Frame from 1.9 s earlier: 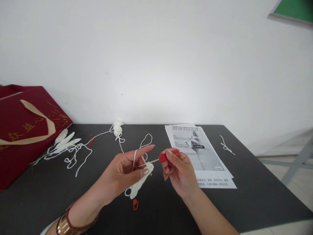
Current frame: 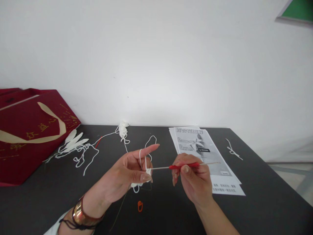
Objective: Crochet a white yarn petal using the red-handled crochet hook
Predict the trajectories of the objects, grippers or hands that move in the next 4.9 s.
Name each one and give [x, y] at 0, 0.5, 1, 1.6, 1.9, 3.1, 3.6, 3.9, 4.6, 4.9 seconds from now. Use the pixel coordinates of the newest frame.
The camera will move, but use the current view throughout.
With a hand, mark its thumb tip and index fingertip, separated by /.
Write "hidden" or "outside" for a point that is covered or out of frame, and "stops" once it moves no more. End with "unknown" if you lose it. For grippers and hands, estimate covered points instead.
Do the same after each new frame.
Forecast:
red-handled crochet hook: [182, 166] [184, 170] [172, 159] [173, 167] [167, 178] [181, 166] [167, 160] [168, 159] [175, 159] [172, 159]
white crocheted petal in progress: [142, 178] [142, 185] [142, 173] [145, 172] [144, 174] [141, 186] [150, 172] [147, 179] stops
left hand: [152, 177]/[158, 147] [149, 188]/[161, 156] [153, 172]/[159, 150] [158, 163]/[152, 141] [156, 167]/[155, 144] [147, 188]/[157, 144] [160, 171]/[152, 138] [158, 172]/[157, 144] [161, 173]/[155, 144] [160, 176]/[149, 138]
right hand: [182, 166]/[178, 166] [186, 168]/[182, 169] [174, 153]/[171, 156] [166, 166]/[162, 161] [163, 179]/[156, 171] [184, 159]/[180, 164] [168, 156]/[164, 158] [169, 153]/[165, 158] [175, 153]/[172, 160] [172, 153]/[168, 159]

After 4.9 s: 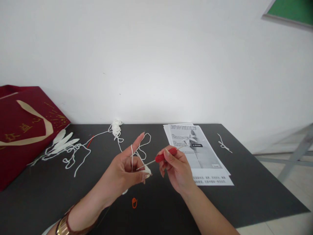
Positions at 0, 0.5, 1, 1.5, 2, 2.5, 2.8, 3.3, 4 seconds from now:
red-handled crochet hook: [164, 155] [165, 154] [163, 154] [166, 157] [163, 166] [165, 160] [168, 159] [173, 161] [169, 159]
white crocheted petal in progress: [141, 174] [143, 172] [143, 170] [141, 167] [139, 168] [139, 178] [139, 180] stops
left hand: [152, 172]/[142, 136] [153, 169]/[145, 138] [152, 167]/[146, 140] [151, 164]/[140, 137] [147, 166]/[144, 139] [152, 180]/[150, 147] [153, 181]/[152, 150] stops
right hand: [164, 149]/[160, 156] [165, 148]/[162, 155] [165, 147]/[161, 153] [164, 155]/[159, 157] [159, 164]/[156, 161] [168, 154]/[165, 161] [170, 153]/[167, 160] [175, 156]/[170, 162] [170, 151]/[168, 158]

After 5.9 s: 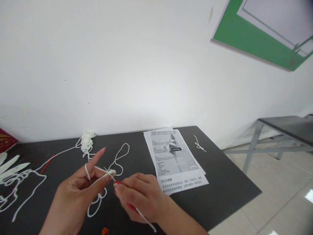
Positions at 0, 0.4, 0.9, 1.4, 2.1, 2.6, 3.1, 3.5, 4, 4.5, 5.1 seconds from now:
red-handled crochet hook: [126, 198] [126, 190] [123, 196] [127, 188] [124, 198] [137, 188] [144, 178] [139, 168] [135, 166] [133, 177] [130, 185]
white crocheted petal in progress: [106, 176] [105, 178] [105, 178] [105, 179] [106, 177] [107, 179] [108, 202] [110, 197] [110, 182] [110, 179] [100, 190]
left hand: [113, 174]/[102, 151] [114, 176]/[106, 150] [113, 172]/[96, 147] [112, 174]/[102, 147] [115, 172]/[106, 148] [117, 173]/[110, 148] [115, 205]/[126, 167] [118, 198]/[124, 162] [118, 180]/[116, 153] [117, 173]/[113, 153] [111, 184]/[119, 155]
right hand: [121, 194]/[114, 189] [121, 193]/[112, 189] [120, 197]/[109, 189] [122, 191]/[113, 188] [122, 199]/[111, 192] [130, 188]/[123, 187] [138, 180]/[135, 186] [138, 161]/[136, 170] [134, 159]/[130, 165] [128, 175]/[123, 172] [126, 186]/[117, 182]

